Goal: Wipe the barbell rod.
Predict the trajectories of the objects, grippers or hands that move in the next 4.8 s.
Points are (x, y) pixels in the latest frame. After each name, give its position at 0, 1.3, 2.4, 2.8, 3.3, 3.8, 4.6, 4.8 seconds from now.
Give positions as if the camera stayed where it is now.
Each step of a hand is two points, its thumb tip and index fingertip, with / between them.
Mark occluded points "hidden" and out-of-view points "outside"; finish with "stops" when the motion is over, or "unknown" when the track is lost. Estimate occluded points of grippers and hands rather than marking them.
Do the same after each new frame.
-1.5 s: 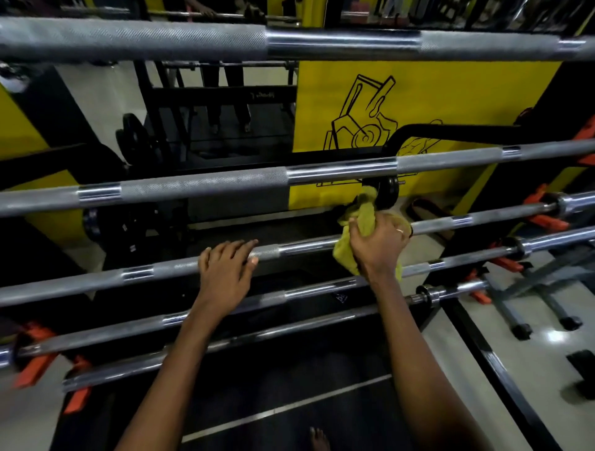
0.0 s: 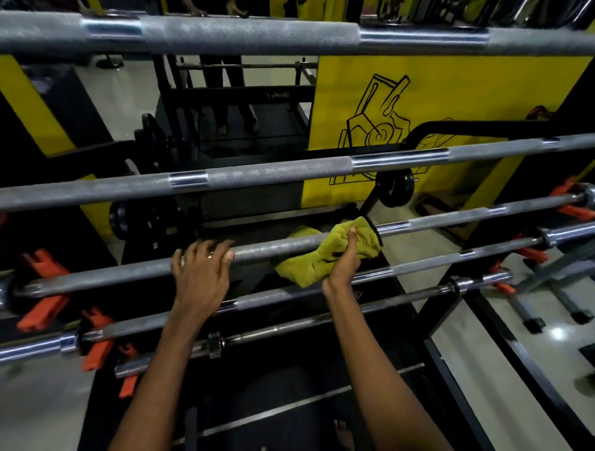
yellow and grey cleaning cloth: (331, 252) (286, 241) (221, 255) (217, 258) (198, 262) (187, 262) (79, 294) (55, 299)
left hand: (226, 254)/(227, 244) (178, 266)/(175, 253) (124, 270)/(127, 259) (116, 275)/(118, 258) (108, 296)/(98, 267) outside outside outside
right hand: (349, 230)/(343, 230) (271, 245)/(291, 226) (195, 247)/(221, 246) (199, 269)/(217, 245) (189, 302)/(208, 248) (176, 253)/(202, 253) (71, 299)/(93, 259) (47, 305)/(76, 269)

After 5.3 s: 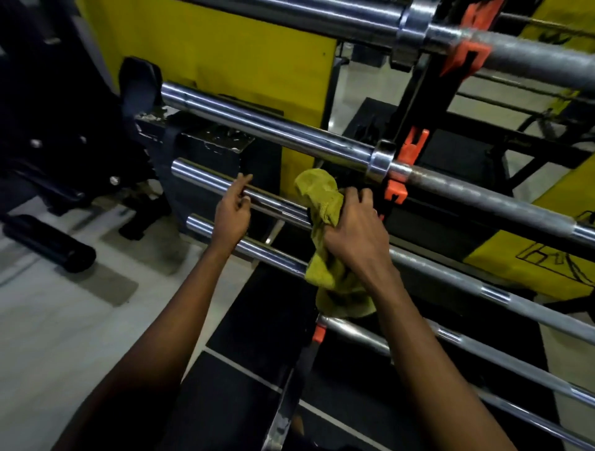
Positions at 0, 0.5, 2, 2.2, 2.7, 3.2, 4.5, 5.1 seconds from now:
yellow and grey cleaning cloth: (330, 244) (332, 237) (257, 208) (231, 193) (241, 203) (281, 214) (284, 211) (246, 195)
left hand: (244, 200)/(247, 176) (203, 184)/(203, 171) (174, 169)/(178, 158) (154, 180)/(161, 174) (166, 169)/(174, 162) (190, 154)/(188, 169) (200, 158)/(193, 176) (172, 199)/(170, 185)
right hand: (323, 222)/(344, 196) (292, 193)/(304, 206) (233, 203)/(247, 172) (202, 192)/(209, 159) (227, 183)/(246, 180) (264, 222)/(281, 186) (276, 232)/(272, 198) (221, 201)/(216, 172)

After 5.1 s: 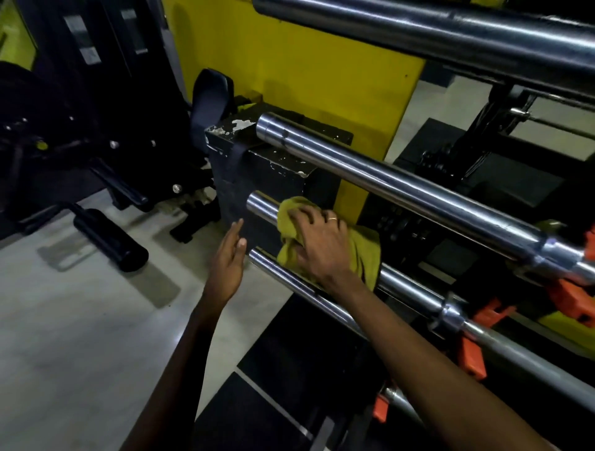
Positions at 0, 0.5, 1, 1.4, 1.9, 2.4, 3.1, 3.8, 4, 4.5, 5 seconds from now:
yellow and grey cleaning cloth: (325, 244) (275, 320) (268, 268) (334, 312) (425, 312) (444, 342) (542, 389) (569, 394) outside outside outside
left hand: (244, 240)/(243, 221) (248, 203)/(255, 195) (254, 209)/(256, 197) (316, 238)/(314, 220) (358, 258)/(355, 248) (387, 264)/(378, 255) (474, 337)/(443, 284) (503, 376)/(513, 342) (508, 382)/(516, 345) (573, 398)/(552, 359) outside/(563, 371)
right hand: (296, 247)/(295, 213) (314, 276)/(301, 272) (305, 247)/(292, 244) (363, 281)/(355, 284) (433, 285)/(449, 260) (456, 335)/(467, 282) outside (550, 415)/(578, 380) outside outside outside

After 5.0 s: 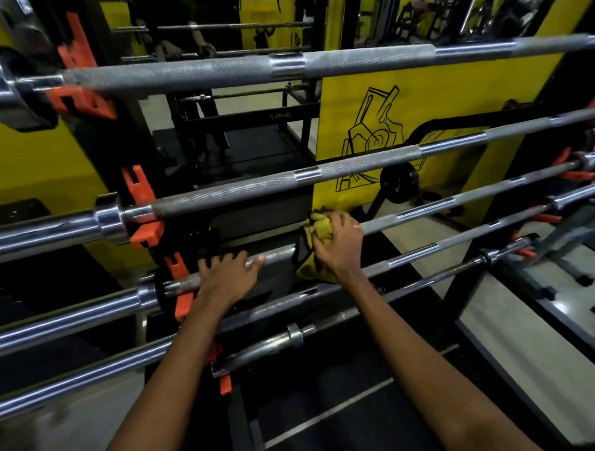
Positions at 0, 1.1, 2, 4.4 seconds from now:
yellow and grey cleaning cloth: (316, 246) (335, 246) (165, 377) (15, 404)
left hand: (261, 257)/(247, 257) (274, 266)/(278, 242) (37, 413)/(47, 391) outside
right hand: (312, 233)/(324, 217) (323, 262)/(337, 236) (163, 372)/(155, 338) outside

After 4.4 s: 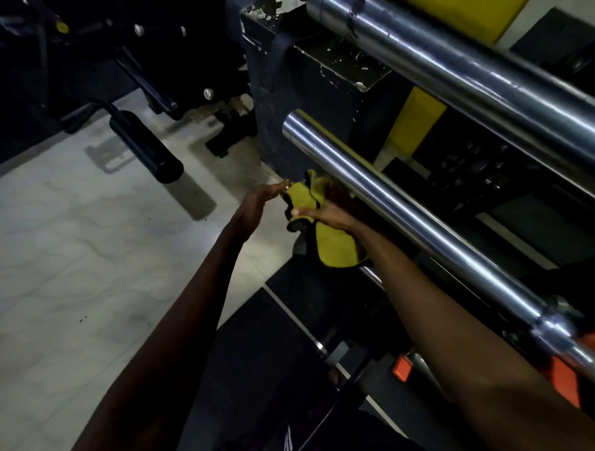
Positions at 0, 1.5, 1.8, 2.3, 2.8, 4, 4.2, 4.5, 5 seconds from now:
yellow and grey cleaning cloth: (321, 221) (379, 284) (394, 297) (435, 352) (510, 399) (532, 414) (559, 438) (554, 445) (516, 413)
left hand: (280, 187)/(289, 183) (331, 228)/(324, 201) (359, 263)/(362, 237) (374, 274)/(379, 251) (448, 349)/(437, 306) (470, 367)/(478, 335) (463, 366)/(477, 330) (460, 367)/(478, 330) (475, 404)/(489, 371)
right hand: (293, 216)/(300, 200) (367, 295)/(386, 256) (389, 314)/(413, 273) (436, 370)/(459, 319) (508, 421)/(555, 390) (527, 409)/(558, 394) (584, 443)/outside outside (554, 437)/(557, 419)

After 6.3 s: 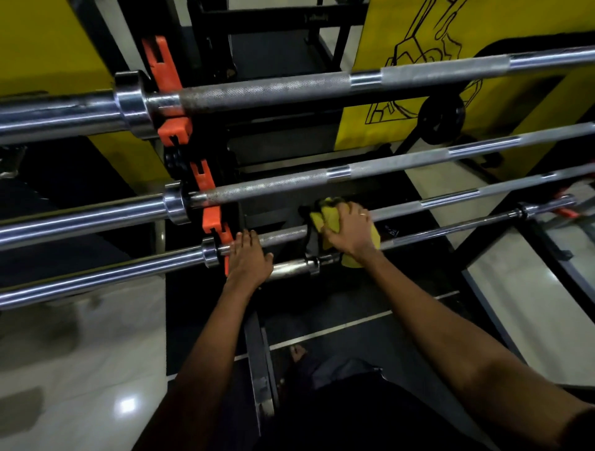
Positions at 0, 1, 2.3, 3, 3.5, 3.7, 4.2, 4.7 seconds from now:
yellow and grey cleaning cloth: (335, 230) (359, 228) (381, 225) (373, 218) (390, 213) (399, 212) (423, 209) (431, 201)
left hand: (272, 251)/(256, 227) (293, 236)/(281, 233) (318, 230)/(306, 233) (316, 229)/(318, 218) (342, 228)/(338, 217) (341, 226)/(336, 218) (348, 225)/(339, 216) (359, 218)/(347, 212)
right hand: (320, 230)/(334, 214) (363, 228)/(372, 226) (350, 206)/(367, 199) (368, 215)/(379, 200) (382, 208)/(394, 195) (396, 197)/(413, 189) (422, 200)/(434, 187) (428, 200)/(446, 191)

